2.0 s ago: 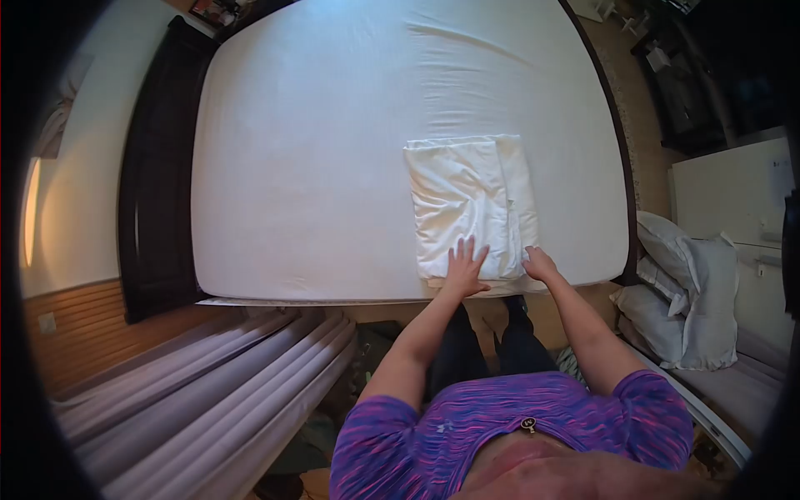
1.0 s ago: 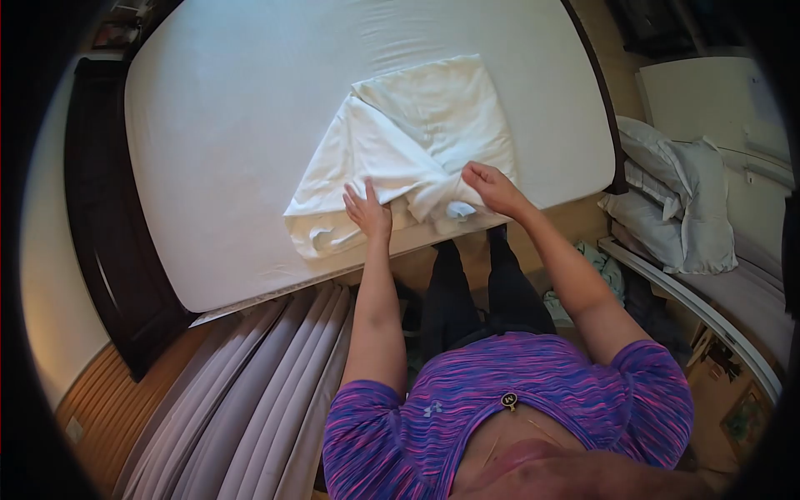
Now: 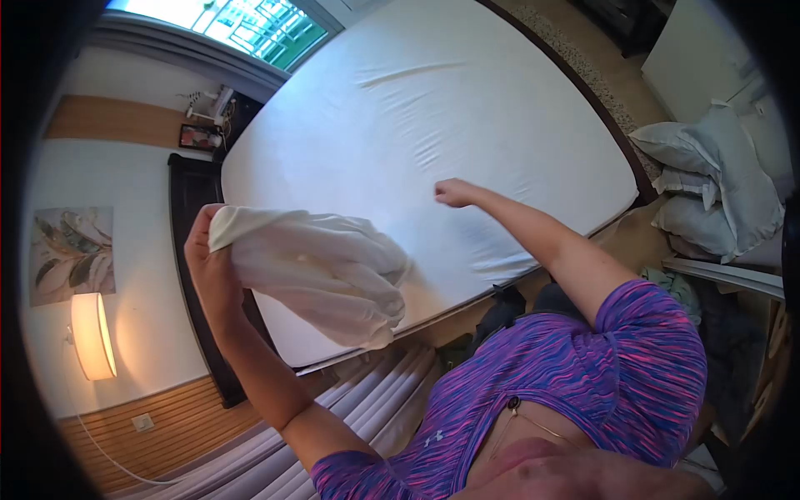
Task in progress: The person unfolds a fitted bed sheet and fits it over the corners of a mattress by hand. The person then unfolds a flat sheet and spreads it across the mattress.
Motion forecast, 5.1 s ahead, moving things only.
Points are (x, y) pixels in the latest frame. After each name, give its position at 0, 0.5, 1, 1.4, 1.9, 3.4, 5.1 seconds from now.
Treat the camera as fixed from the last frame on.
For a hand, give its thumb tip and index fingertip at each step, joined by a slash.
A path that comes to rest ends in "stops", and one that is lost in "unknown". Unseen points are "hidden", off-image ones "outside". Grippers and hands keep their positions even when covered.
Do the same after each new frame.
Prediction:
white flat sheet: (319, 272) (307, 333) (339, 240) (431, 248) (454, 254) (508, 236) (404, 174)
right hand: (437, 197)/(439, 194) (386, 203)/(379, 178) (396, 61)/(399, 69) (425, 198)/(429, 180) (483, 156)/(484, 165) (612, 96)/(604, 92) (631, 166)/(626, 155)

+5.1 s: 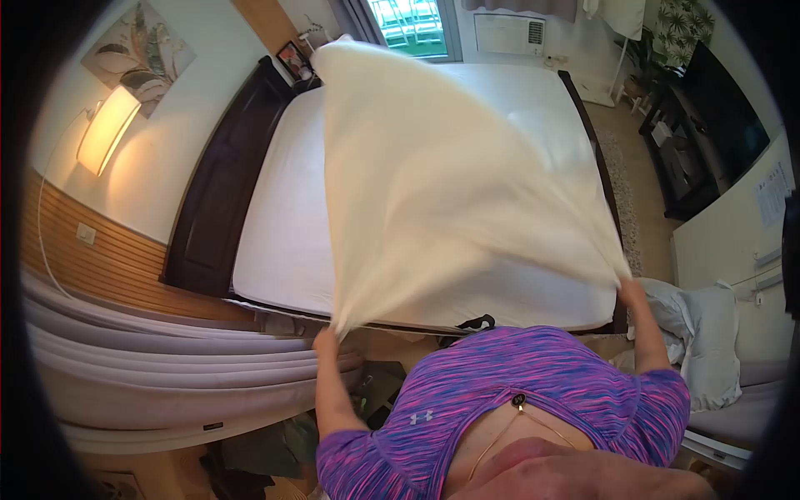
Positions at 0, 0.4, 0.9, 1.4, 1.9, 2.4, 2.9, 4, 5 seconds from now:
white flat sheet: (444, 187) (459, 264) (383, 144) (393, 140) (442, 246) (443, 234) (443, 223) (306, 78) (430, 210)
left hand: (332, 328)/(332, 324) (317, 385)/(314, 385) (170, 160)/(177, 154) (277, 284)/(267, 279) (352, 373)/(354, 374) unknown
right hand: (616, 283)/(616, 274) (601, 342)/(600, 342) (597, 21)/(590, 20) (591, 231)/(591, 222) (569, 368)/(572, 367) unknown

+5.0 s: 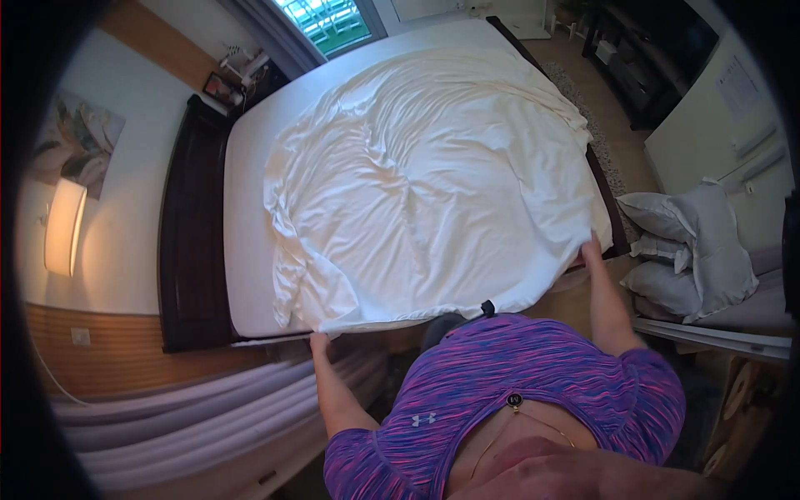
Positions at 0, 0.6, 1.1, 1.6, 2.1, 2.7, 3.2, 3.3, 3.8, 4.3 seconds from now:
white flat sheet: (431, 200) (357, 67) (402, 139) (432, 149) (456, 146) (494, 133) (500, 129) (498, 128) (495, 128) (504, 125)
left hand: (323, 328)/(324, 330) (146, 259)/(147, 253) (196, 275)/(195, 269) (256, 281)/(255, 289) (558, 154)/(558, 150) (594, 142)/(590, 145) (594, 144)/(592, 151) (591, 141)/(591, 147) (584, 143)/(584, 150) (593, 137)/(595, 143)
right hand: (583, 225)/(579, 223) (610, 44)/(610, 33) (647, 107)/(644, 101) (631, 135)/(630, 130) (610, 138)/(611, 136) (605, 144)/(602, 140) (601, 145)/(602, 144) (605, 145)/(606, 145) (595, 149)/(594, 152) (601, 148)/(599, 153)

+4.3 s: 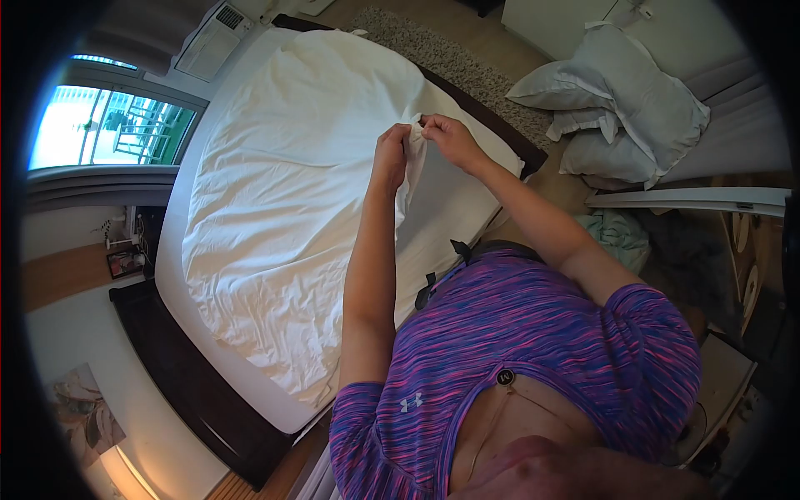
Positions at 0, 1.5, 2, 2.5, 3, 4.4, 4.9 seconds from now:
white flat sheet: (304, 200) (268, 319) (261, 314) (253, 316) (257, 322) (256, 315) (269, 301)
left hand: (408, 121)/(414, 124) (287, 387)/(288, 383) (278, 381)/(276, 371) (264, 364)/(270, 366) (264, 369)/(269, 370) (261, 369)/(264, 369) (257, 421)/(255, 417)
right hand: (425, 126)/(427, 132) (310, 331)/(304, 322) (284, 361)/(289, 359) (272, 361)/(268, 358) (279, 372)/(278, 369) (276, 353)/(281, 351) (395, 257)/(399, 255)

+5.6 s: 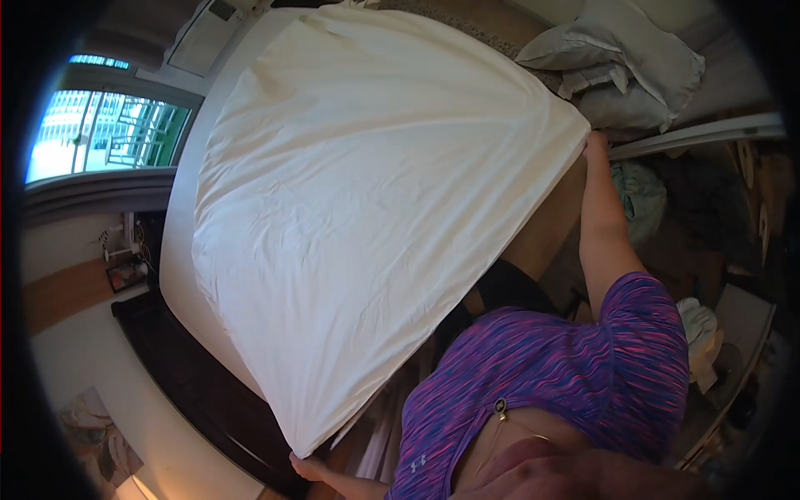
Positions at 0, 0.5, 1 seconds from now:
white flat sheet: (369, 200) (337, 190) (383, 164)
left hand: (300, 453)/(294, 451) (271, 429)/(273, 421) (326, 433)/(306, 434)
right hand: (590, 127)/(587, 125) (505, 34)/(504, 34) (563, 53)/(559, 43)

